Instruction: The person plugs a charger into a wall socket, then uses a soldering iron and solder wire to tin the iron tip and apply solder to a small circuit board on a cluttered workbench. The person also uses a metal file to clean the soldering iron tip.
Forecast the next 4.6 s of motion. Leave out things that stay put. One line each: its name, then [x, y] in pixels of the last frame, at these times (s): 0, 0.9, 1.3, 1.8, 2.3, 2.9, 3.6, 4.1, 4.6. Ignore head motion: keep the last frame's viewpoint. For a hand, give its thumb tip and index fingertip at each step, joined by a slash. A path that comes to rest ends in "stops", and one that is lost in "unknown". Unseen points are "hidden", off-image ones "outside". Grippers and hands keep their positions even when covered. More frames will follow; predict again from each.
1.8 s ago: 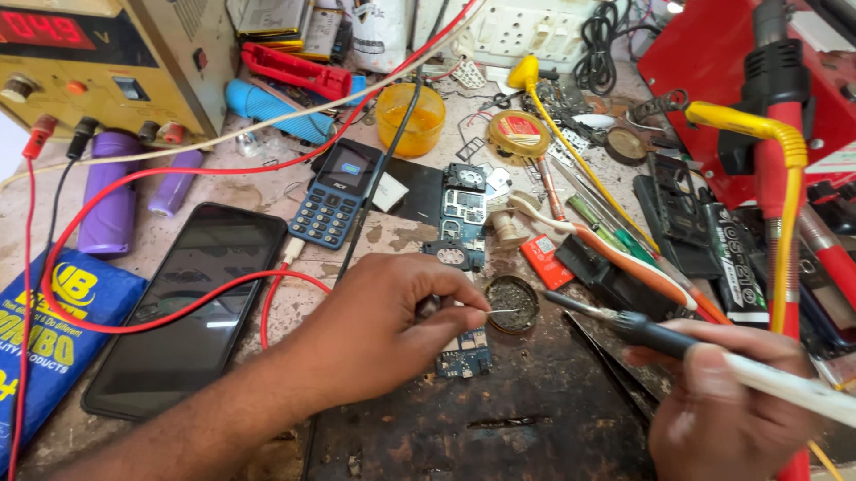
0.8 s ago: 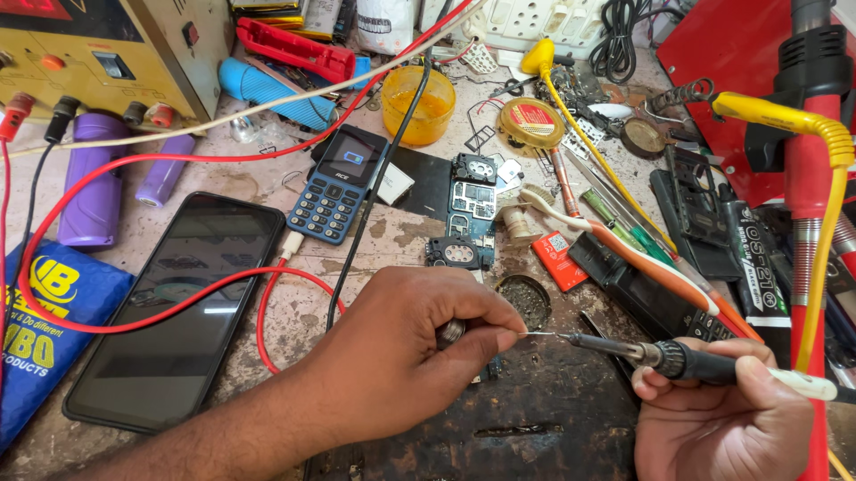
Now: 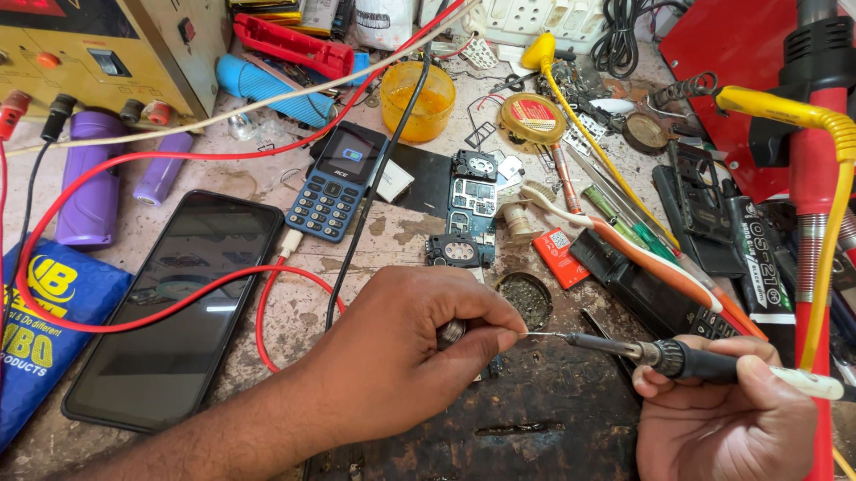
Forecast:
soldering iron with white handle: [695, 363] [696, 364] [697, 364] [698, 366] [721, 362] [708, 361] [685, 334] [682, 336] [679, 326]
spool of solder wire: [451, 330] [451, 332] [451, 332] [453, 333] hidden hidden [364, 313] stops
left hand: [498, 339]/[508, 333] [497, 342]/[508, 335] [495, 342]/[506, 335] [496, 342]/[508, 335] [446, 316]/[436, 311] [502, 344]/[491, 255] [524, 341]/[507, 246] stops
right hand: [762, 374]/[724, 369] [760, 377]/[724, 369] [760, 379]/[723, 369] [760, 378]/[723, 368] [783, 353]/[737, 358] [723, 356]/[709, 350] [665, 315]/[674, 307] [658, 316]/[664, 308] [652, 316]/[660, 304]

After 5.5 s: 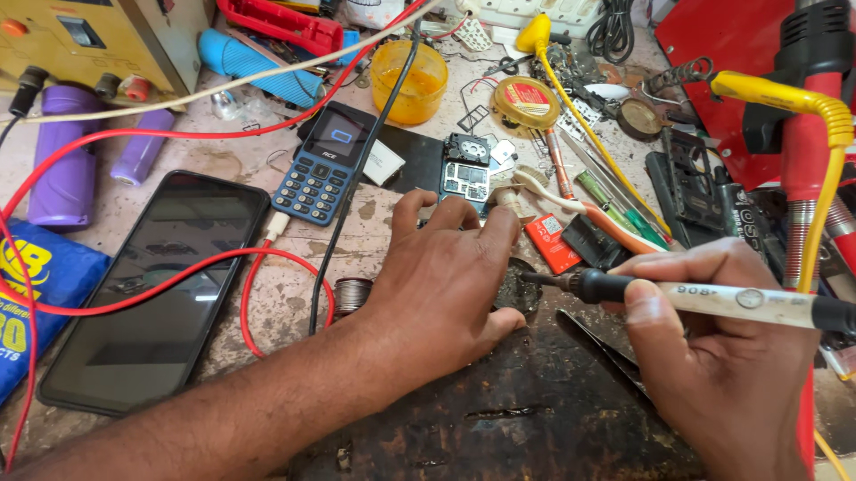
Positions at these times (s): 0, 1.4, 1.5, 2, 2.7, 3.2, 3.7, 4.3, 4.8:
soldering iron with white handle: [662, 294] [668, 296] [661, 294] [664, 295] [691, 294] [794, 344] [767, 344] [712, 397] [690, 405]
left hand: [516, 325]/[501, 227] [519, 320]/[505, 226] [520, 319]/[505, 226] [519, 320]/[506, 223] [522, 319]/[506, 227] [529, 323]/[524, 227] [525, 339]/[527, 233] [528, 327]/[528, 237] [520, 324]/[533, 239]
right hand: [642, 287]/[649, 274] [635, 286]/[643, 271] [639, 287]/[642, 276] [638, 289]/[643, 275] [678, 283]/[671, 276] outside/[809, 347] [825, 336]/[764, 320] [732, 393]/[713, 392] [710, 401]/[710, 398]

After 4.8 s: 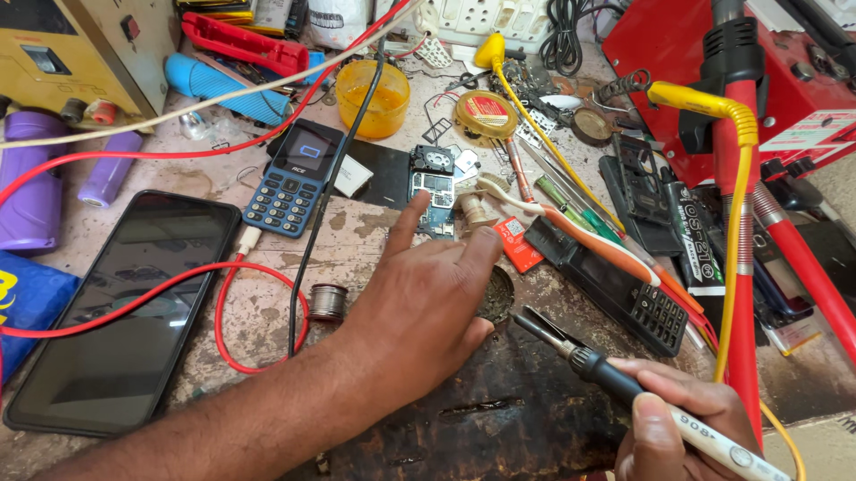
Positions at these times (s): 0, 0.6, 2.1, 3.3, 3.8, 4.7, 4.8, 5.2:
soldering iron with white handle: [639, 395] [642, 399] [624, 402] [609, 407] [601, 410] [629, 401] [635, 398] [645, 388]
right hand: [655, 391]/[657, 388] [654, 396]/[664, 389] [640, 419]/[647, 400] [629, 451]/[628, 427] [614, 466]/[623, 434] [651, 426]/[656, 402] [638, 403]/[630, 374] [682, 383]/[669, 386]

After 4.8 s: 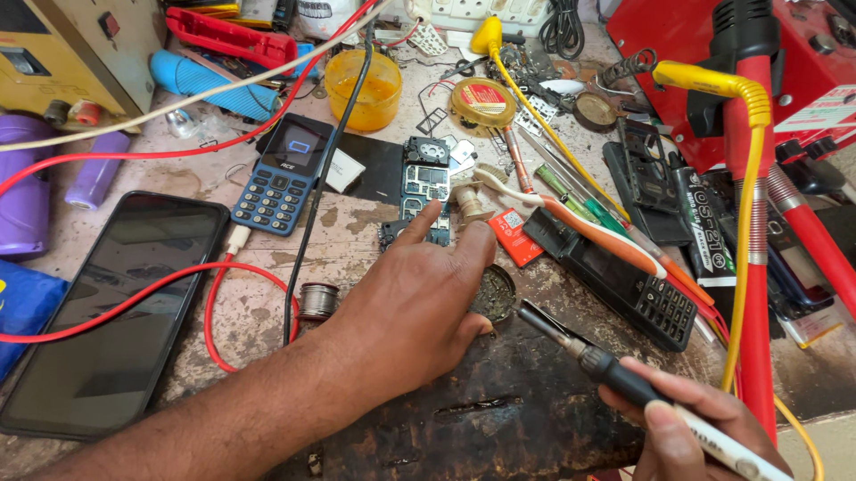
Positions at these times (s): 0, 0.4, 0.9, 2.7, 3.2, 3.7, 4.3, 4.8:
soldering iron with white handle: [639, 393] [649, 384] [661, 383] [505, 384] [437, 382] [465, 371] [432, 363] [431, 367]
orange and white handled cutters: [571, 219] [571, 219] [571, 219] [571, 219] [565, 225] [632, 220] [696, 224] [677, 217]
black keypad phone: [611, 277] [611, 277] [611, 277] [611, 277] [611, 277] [611, 277] [541, 246] [539, 264]
left hand: [479, 325]/[477, 255] [477, 326]/[474, 254] [477, 327]/[475, 257] [528, 461]/[544, 438] [453, 426]/[441, 418] [472, 446]/[458, 419] [435, 431]/[431, 415] [415, 426]/[412, 417]
right hand: [643, 398]/[634, 368] [687, 377]/[674, 381] [698, 370]/[675, 382] [543, 435]/[560, 383] [569, 245]/[580, 208] [613, 262]/[641, 235] [574, 300]/[618, 258] [664, 263]/[687, 233]

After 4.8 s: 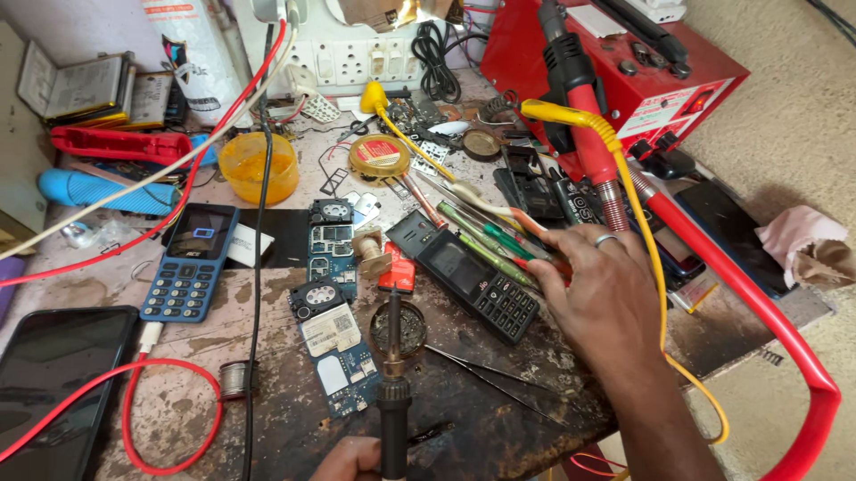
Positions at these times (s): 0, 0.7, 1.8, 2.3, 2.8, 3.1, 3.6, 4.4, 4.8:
soldering iron with white handle: [393, 408] [400, 405] [424, 398] [429, 392] [427, 394] [428, 392] [398, 399] [371, 404] [356, 411]
round gold tin with red label: [379, 156] [379, 156] [348, 161] [344, 183] [344, 183] [344, 183] [358, 115] [341, 168] [341, 168]
left hand: [388, 472]/[384, 463] [385, 465]/[382, 461] [405, 447]/[407, 443] [413, 447]/[418, 443] [415, 454]/[416, 451] [413, 457]/[412, 454] [376, 468]/[371, 467] [377, 470]/[361, 457] outside/[352, 458]
right hand: [531, 264]/[544, 235] [532, 248]/[512, 227] [334, 186]/[347, 166] [395, 124]/[365, 106] [377, 141]/[383, 113] [345, 130]/[354, 97] [309, 91]/[331, 98] [404, 171]/[406, 162] [415, 205]/[421, 199]

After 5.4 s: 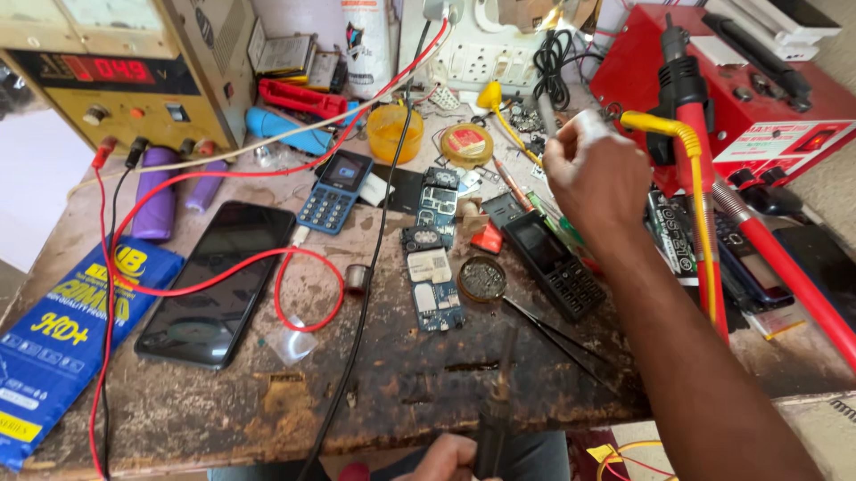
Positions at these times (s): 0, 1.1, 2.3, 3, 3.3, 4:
soldering iron with white handle: [494, 421] outside outside stops
flat metal file: [548, 118] [543, 423] [543, 405] [540, 409] [543, 407] [535, 399]
left hand: [490, 465]/[485, 447] outside outside outside stops
right hand: [552, 144]/[563, 143] [544, 430]/[551, 410] [540, 403]/[543, 388] [538, 407]/[541, 393] [545, 409]/[546, 393] [540, 400]/[545, 387]

